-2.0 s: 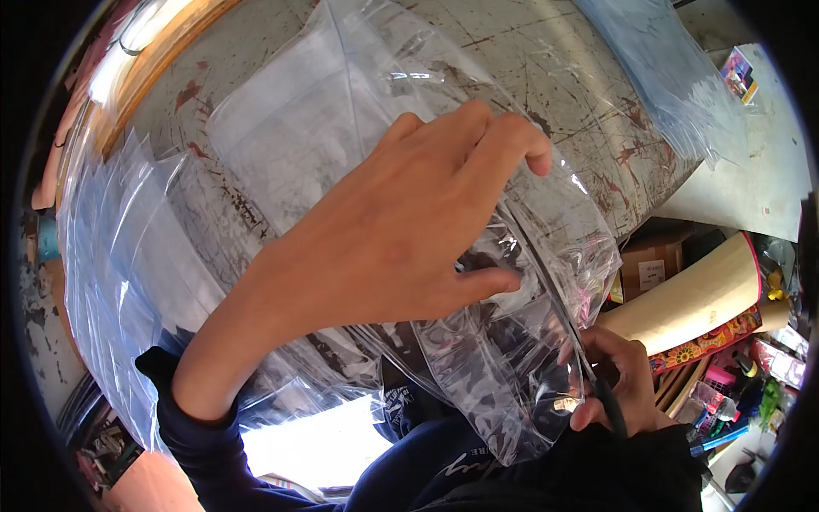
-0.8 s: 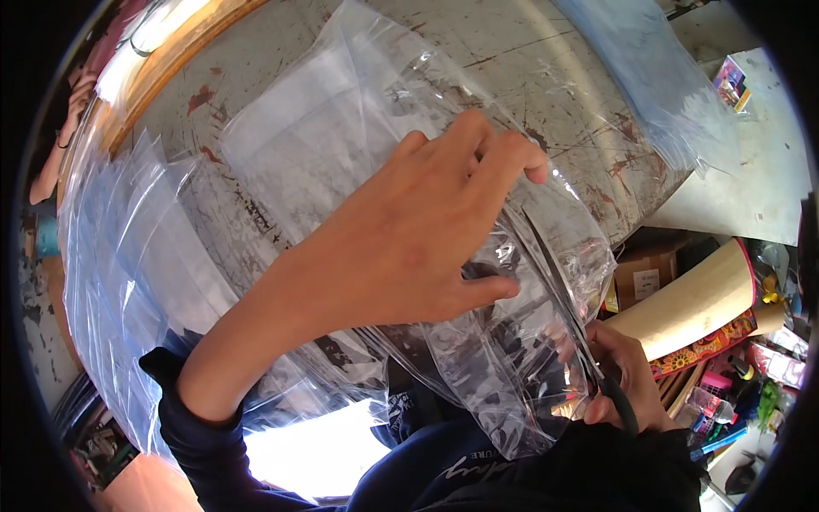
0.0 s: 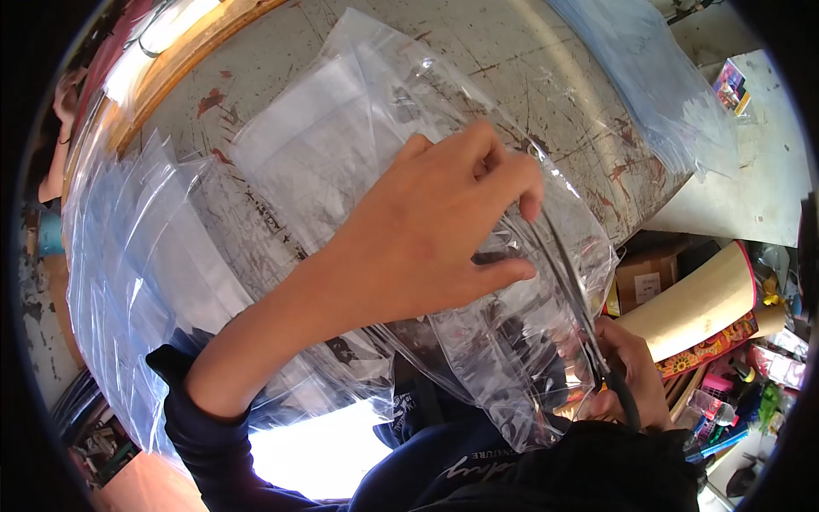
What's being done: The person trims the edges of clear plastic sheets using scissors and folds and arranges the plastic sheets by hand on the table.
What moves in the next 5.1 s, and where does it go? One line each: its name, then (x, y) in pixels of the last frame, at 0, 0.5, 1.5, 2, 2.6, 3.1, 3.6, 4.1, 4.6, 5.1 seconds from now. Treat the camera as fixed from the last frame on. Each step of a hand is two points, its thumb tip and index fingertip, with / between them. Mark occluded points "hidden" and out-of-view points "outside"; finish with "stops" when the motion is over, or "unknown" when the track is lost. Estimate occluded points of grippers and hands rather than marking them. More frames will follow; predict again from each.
black-handled scissors: (590, 346) (591, 345) (576, 135) (578, 135) (578, 135) (578, 135) (578, 135) (578, 135) (578, 135) (573, 140)
clear plastic sheet cover: (454, 243) (457, 249) (438, 233) (433, 227) (439, 241) (432, 241) (429, 236) (422, 244) (428, 245) (437, 252)
left hand: (512, 268)/(526, 205) (531, 283)/(529, 281) (529, 282)/(534, 289) (536, 289)/(545, 290) (302, 9)/outside (116, 62)/(129, 46) (415, 189)/(453, 130) (367, 120)/(363, 94) (505, 296)/(514, 255) (494, 278)/(486, 268)
right hand: (569, 418)/(575, 347) (584, 414)/(568, 355) (595, 204)/(615, 162) (544, 329)/(557, 304) (504, 380)/(512, 369) (495, 339)/(519, 286) (506, 280)/(516, 268) (516, 272)/(514, 269) (510, 286)/(500, 285) (606, 184)/(608, 149)

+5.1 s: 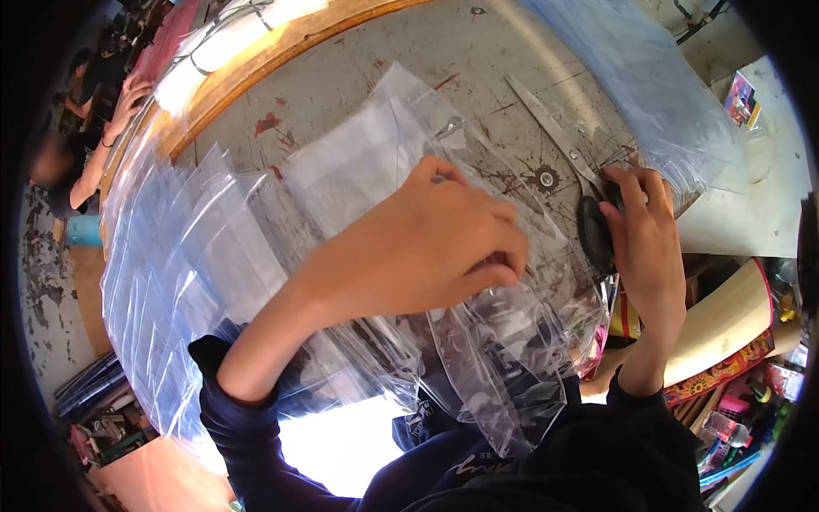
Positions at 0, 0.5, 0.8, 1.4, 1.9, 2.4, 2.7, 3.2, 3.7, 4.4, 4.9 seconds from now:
black-handled scissors: (581, 168) (604, 203) (661, 328) (576, 384) (577, 385) (572, 381) (571, 377) (562, 369) (561, 366) stops
clear plastic sheet cover: (461, 262) (471, 282) (461, 287) (464, 292) (470, 292) (464, 294) (463, 292) (462, 291) (462, 286) stops
left hand: (507, 285)/(500, 276) (515, 297)/(513, 285) (526, 294)/(518, 283) (523, 285)/(521, 279) (519, 280)/(508, 263) (517, 277)/(505, 266) (522, 271)/(518, 256) (516, 253)/(515, 245) (491, 254)/(488, 234) stops
right hand: (611, 206)/(612, 174) (632, 274)/(636, 214) (639, 416)/(629, 330) (564, 417)/(586, 387) (559, 427)/(567, 407) (557, 421)/(566, 398) (557, 420)/(566, 393) (545, 414)/(563, 388) (540, 418)/(556, 387) (538, 417)/(556, 378) (533, 422)/(557, 378)

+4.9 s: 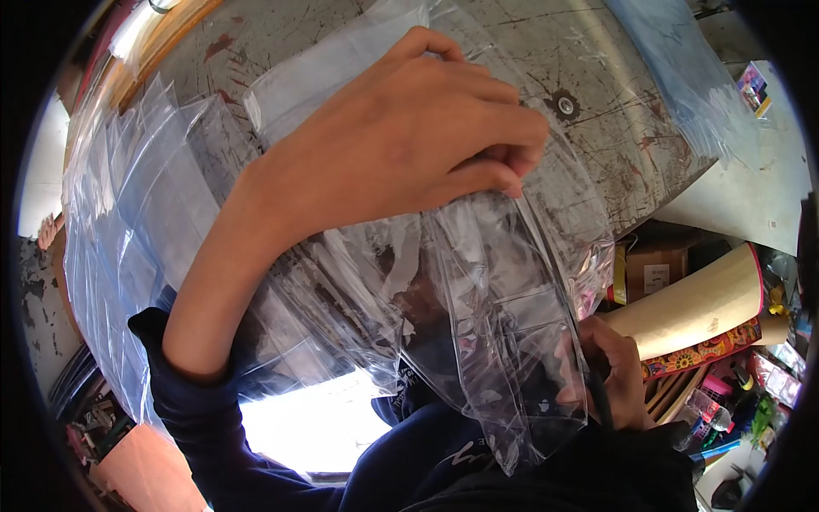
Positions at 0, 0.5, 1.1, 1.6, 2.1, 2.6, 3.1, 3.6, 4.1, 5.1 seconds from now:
left hand: (503, 188)/(495, 168) (508, 201)/(496, 174) (507, 197)/(492, 172) (507, 195)/(492, 170) (508, 195)/(492, 170) (502, 186)/(485, 165) (506, 186)/(483, 160) (505, 184)/(478, 160) (506, 182)/(486, 158) (511, 171)/(487, 149)

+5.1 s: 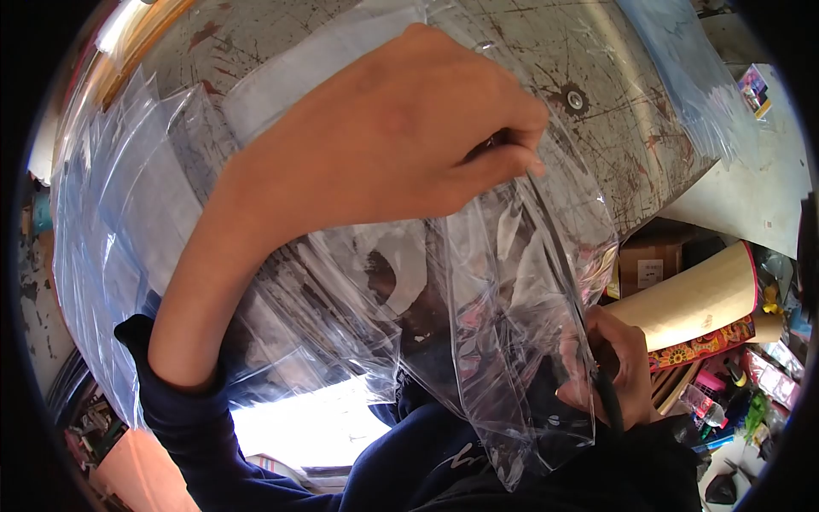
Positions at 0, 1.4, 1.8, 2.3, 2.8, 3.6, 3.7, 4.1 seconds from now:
left hand: (523, 170)/(497, 146) (503, 161)/(489, 145) (503, 159)/(490, 142) (505, 165)/(489, 150) (503, 167)/(486, 149) (497, 159)/(480, 145) (501, 153)/(481, 140) (509, 149)/(486, 133)
right hand: (542, 404)/(565, 345) (546, 395)/(570, 336) (540, 393)/(569, 344) (549, 395)/(565, 334) (546, 389)/(567, 337) (558, 378)/(582, 346) (550, 383)/(575, 343) (544, 381)/(570, 344)

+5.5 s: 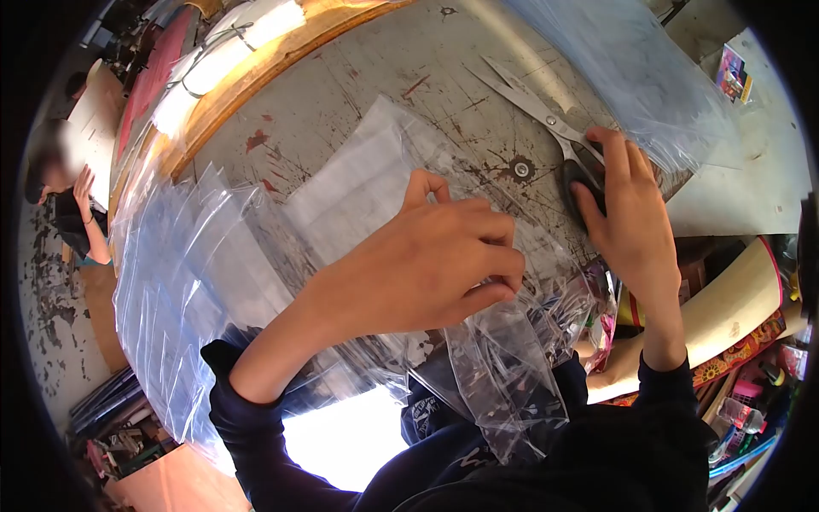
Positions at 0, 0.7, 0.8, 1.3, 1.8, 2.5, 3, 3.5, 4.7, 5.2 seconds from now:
black-handled scissors: (561, 128) (558, 132) (558, 132) (558, 132) (558, 132) (583, 141) (580, 338) (564, 331) (562, 344) (548, 338)
clear plastic sheet cover: (454, 275) (443, 249) (424, 290) (412, 288) (412, 285) (427, 282) stops
left hand: (501, 300)/(499, 292) (474, 231)/(478, 228) (369, 128)/(373, 117) (158, 113)/(177, 71) (460, 255)/(466, 233) (457, 253)/(439, 244) (460, 249)/(439, 246) (459, 243)/(440, 242) (451, 245)/(441, 241) (439, 228)/(437, 216)
right hand: (589, 182)/(593, 135) (497, 310)/(512, 293) (484, 361)/(490, 348) (471, 319)/(494, 287) (478, 271)/(469, 280) (613, 207)/(613, 153) (567, 391)/(584, 354) (566, 373)/(578, 340) (556, 392)/(564, 358) (545, 379)/(551, 353)

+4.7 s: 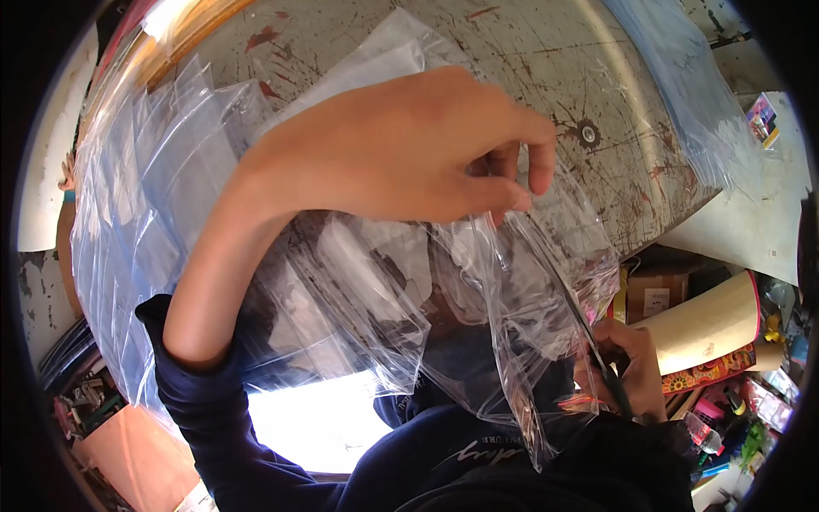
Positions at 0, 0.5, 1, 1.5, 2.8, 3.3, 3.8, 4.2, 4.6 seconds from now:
black-handled scissors: (589, 335) (584, 328) (582, 317) (581, 314) (577, 308) (575, 309) (570, 305) stops
clear plastic sheet cover: (480, 237) (471, 237) (472, 233) (472, 231) (469, 229) stops
left hand: (512, 200)/(499, 192) (501, 175)/(499, 160) (501, 173)/(497, 155) (472, 153)/(477, 137) (485, 165)/(482, 155) (486, 164)/(479, 151) (496, 155)/(481, 135) (495, 161)/(473, 136) (491, 151)/(477, 131)
right hand: (570, 386)/(581, 349) (565, 371)/(575, 343) (560, 363)/(572, 328) (556, 369)/(571, 329) (547, 363)/(567, 316) (548, 371)/(565, 323) (553, 362)/(575, 331) (546, 365)/(566, 328) (554, 355)/(572, 327)

